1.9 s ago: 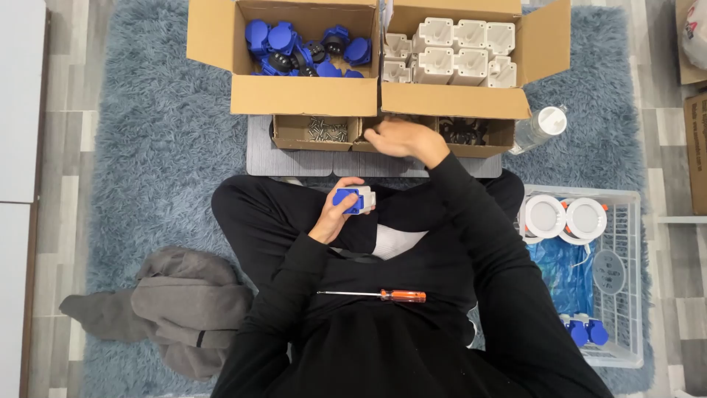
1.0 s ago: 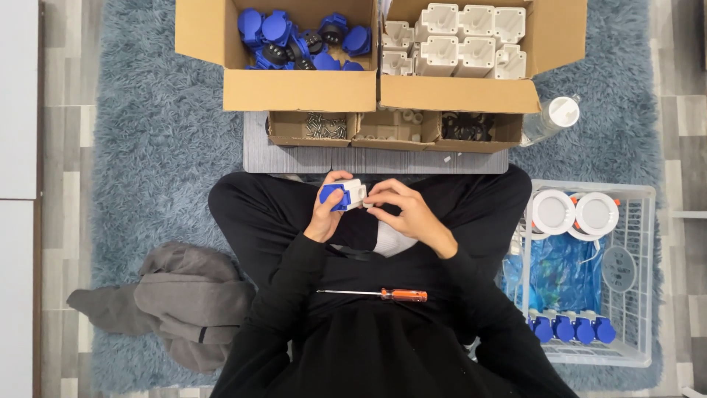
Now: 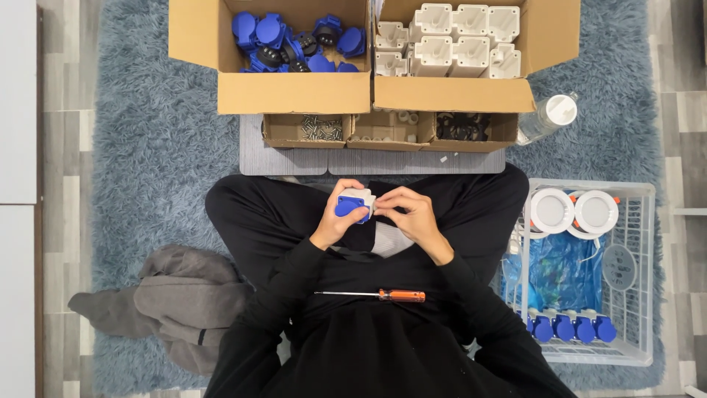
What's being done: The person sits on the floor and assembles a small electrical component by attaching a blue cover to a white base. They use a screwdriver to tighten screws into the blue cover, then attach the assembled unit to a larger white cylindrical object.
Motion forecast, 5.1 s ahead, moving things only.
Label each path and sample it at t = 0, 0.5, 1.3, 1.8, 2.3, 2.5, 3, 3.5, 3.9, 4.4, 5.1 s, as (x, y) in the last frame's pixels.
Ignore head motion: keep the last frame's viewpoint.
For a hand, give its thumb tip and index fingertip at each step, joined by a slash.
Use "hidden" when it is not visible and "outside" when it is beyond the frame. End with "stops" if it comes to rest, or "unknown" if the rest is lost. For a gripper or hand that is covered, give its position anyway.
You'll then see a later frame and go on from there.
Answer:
blue and white socket unit: (355, 206) (370, 209) (366, 175) (374, 167) (375, 165) (376, 162) (380, 155) stops
orange-handled screwdriver: (382, 294) (382, 294) (382, 294) (380, 295) (392, 258) (397, 219) (355, 123) (356, 128) (434, 148) (436, 175) (438, 177)
small metal screw: hidden hidden hidden hidden hidden hidden hidden hidden (340, 127) (345, 164) (344, 172)
left hand: (371, 212)/(364, 189) (389, 223)/(373, 191) (381, 193)/(367, 157) (385, 185)/(370, 151) (382, 180)/(364, 150) (383, 177)/(366, 147) (382, 171)/(375, 148) (385, 173)/(370, 146) (338, 155)/(321, 134) (347, 168)/(350, 154) (338, 170)/(343, 164)
right hand: (374, 211)/(375, 206) (386, 194)/(381, 203) (394, 291)/(398, 289) (403, 308)/(396, 291) (411, 268)/(407, 252) (432, 220)/(436, 200) (376, 134)/(383, 121) (360, 134)/(368, 123) (478, 157)/(494, 146) (477, 178)/(489, 168) (481, 178)/(489, 169)

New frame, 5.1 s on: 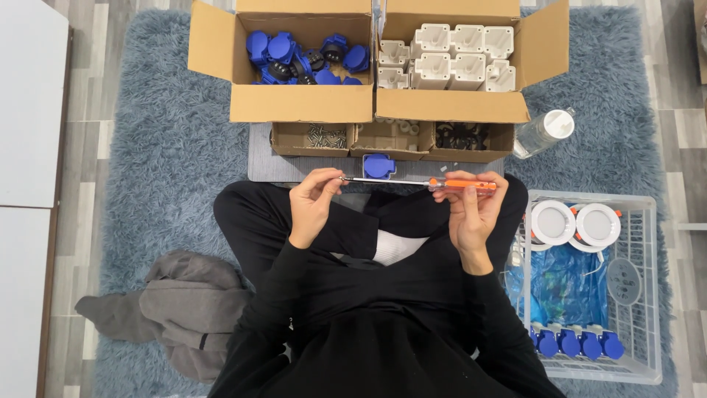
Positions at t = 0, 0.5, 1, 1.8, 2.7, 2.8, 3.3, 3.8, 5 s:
orange-handled screwdriver: (433, 182) (435, 184) (438, 186) (434, 120) (403, 118) (401, 121) (400, 123) (403, 120) (396, 129)
small metal screw: (344, 179) (348, 180) (356, 190) (390, 151) (385, 155) (386, 156) (384, 159) hidden hidden
left hand: (339, 177)/(343, 172) (341, 181)/(344, 175) (351, 194)/(352, 187) (386, 181)/(375, 160) (385, 182)/(379, 163) stops
right hand: (475, 184)/(483, 177) (477, 187)/(486, 178) (460, 187)/(489, 169) (449, 110)/(473, 79) (416, 115)/(413, 70) (406, 118)/(409, 72) (416, 121)/(392, 73) (393, 105)/(398, 75) (409, 131)/(390, 77)

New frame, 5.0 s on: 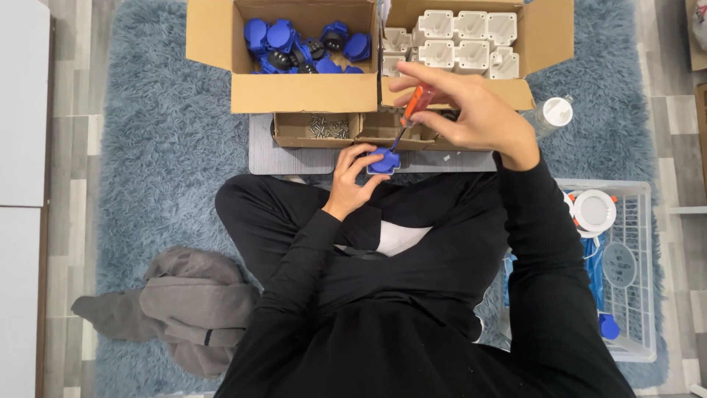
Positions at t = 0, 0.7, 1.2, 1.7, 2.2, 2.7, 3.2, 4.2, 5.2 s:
orange-handled screwdriver: (407, 119) (407, 122) (409, 119) (404, 129) (405, 122) (402, 126) (402, 123) (391, 107) (396, 116)
right hand: (418, 122)/(401, 65) (431, 120)/(398, 66) (392, 104)/(400, 79) (416, 129)/(390, 92) (379, 109)/(393, 74) (416, 128)/(389, 89) (384, 110)/(398, 73) (420, 104)/(437, 69) (408, 120)/(432, 99)

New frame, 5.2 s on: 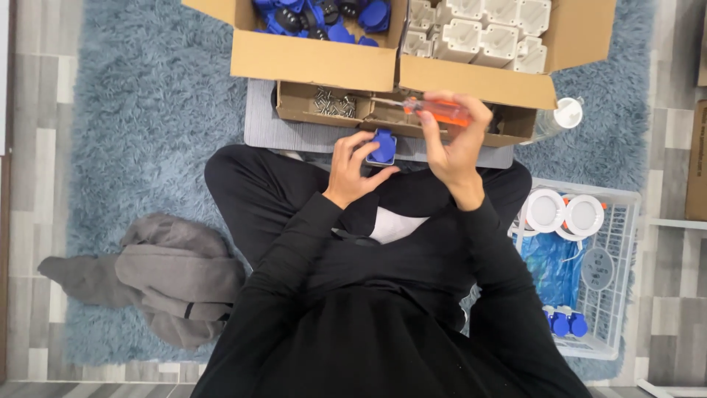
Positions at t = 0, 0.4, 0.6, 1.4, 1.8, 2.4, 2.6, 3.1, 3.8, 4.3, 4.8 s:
orange-handled screwdriver: (412, 105) (438, 122) (437, 124) (446, 128) (450, 138) (455, 140) (458, 130) (439, 124) (416, 117) (410, 126) (410, 124)
small metal screw: hidden (344, 109) (344, 110) (350, 108) (354, 124) (374, 157) (392, 148) (392, 147) (393, 150) (393, 153) hidden
left hand: (398, 166)/(379, 142) (344, 120)/(328, 93) (344, 115)/(343, 96) (344, 109)/(349, 106) (349, 123)/(353, 128) (365, 162)/(371, 156) (377, 173)/(376, 146) stops
right hand: (423, 112)/(455, 92) (471, 126)/(503, 109) (468, 127)/(502, 112) (478, 133)/(513, 122) (478, 141)/(516, 126) (474, 139)/(535, 96) (475, 127)/(531, 96) (451, 119)/(485, 76) (400, 111)/(416, 68) (427, 126)/(409, 74) (396, 103)/(415, 74)

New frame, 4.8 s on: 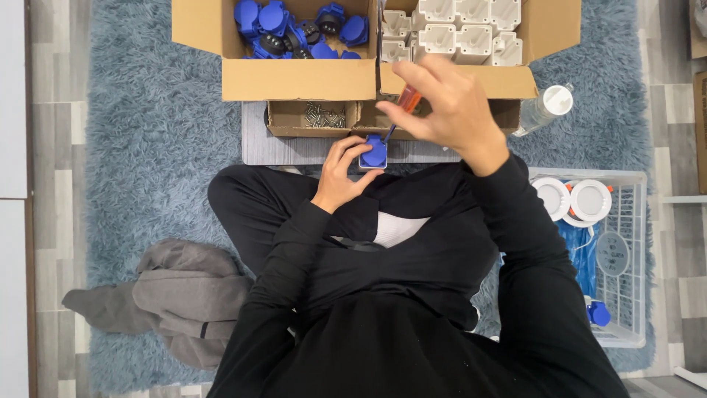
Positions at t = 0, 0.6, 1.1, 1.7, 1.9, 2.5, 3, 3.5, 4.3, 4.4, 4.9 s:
right hand: (383, 96)/(396, 65) (384, 100)/(390, 66) (413, 117)/(386, 64) (398, 114)/(384, 54) (403, 119)/(382, 68) (399, 113)/(378, 56) (381, 109)/(387, 72) (418, 121)/(389, 58) (402, 126)/(386, 70) (409, 126)/(386, 92) (387, 111)/(407, 69)

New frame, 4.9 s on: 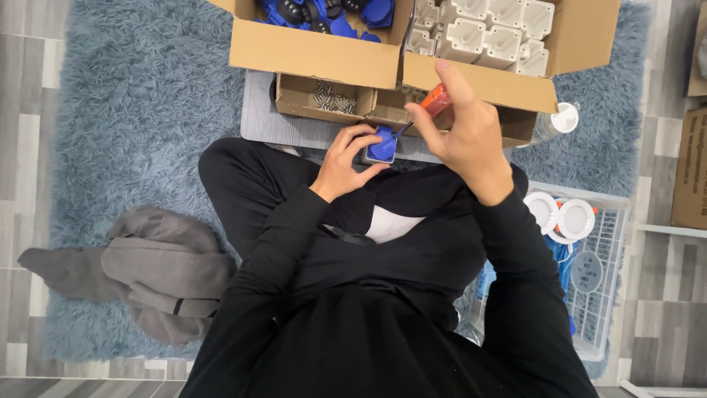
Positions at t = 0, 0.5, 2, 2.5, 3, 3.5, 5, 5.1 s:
orange-handled screwdriver: (421, 113) (426, 94) (447, 130) (449, 150) (448, 156) (435, 160) (340, 130) (343, 128)
small metal screw: hidden hidden (346, 111) (346, 135) (348, 143) (341, 153) (374, 146) (375, 143)
left hand: (386, 165)/(380, 138) (386, 164)/(379, 138) (329, 120)/(329, 98) (342, 139)/(348, 129) (342, 144)/(340, 140) (340, 155)/(336, 151) (340, 136)/(301, 96) (342, 136)/(305, 96)
right hand: (411, 103)/(444, 62) (459, 91)/(496, 69) (491, 139)/(525, 124) (485, 153)/(518, 140) (481, 159)/(517, 146) (467, 165)/(510, 143) (364, 158)/(380, 136) (363, 158)/(379, 135)

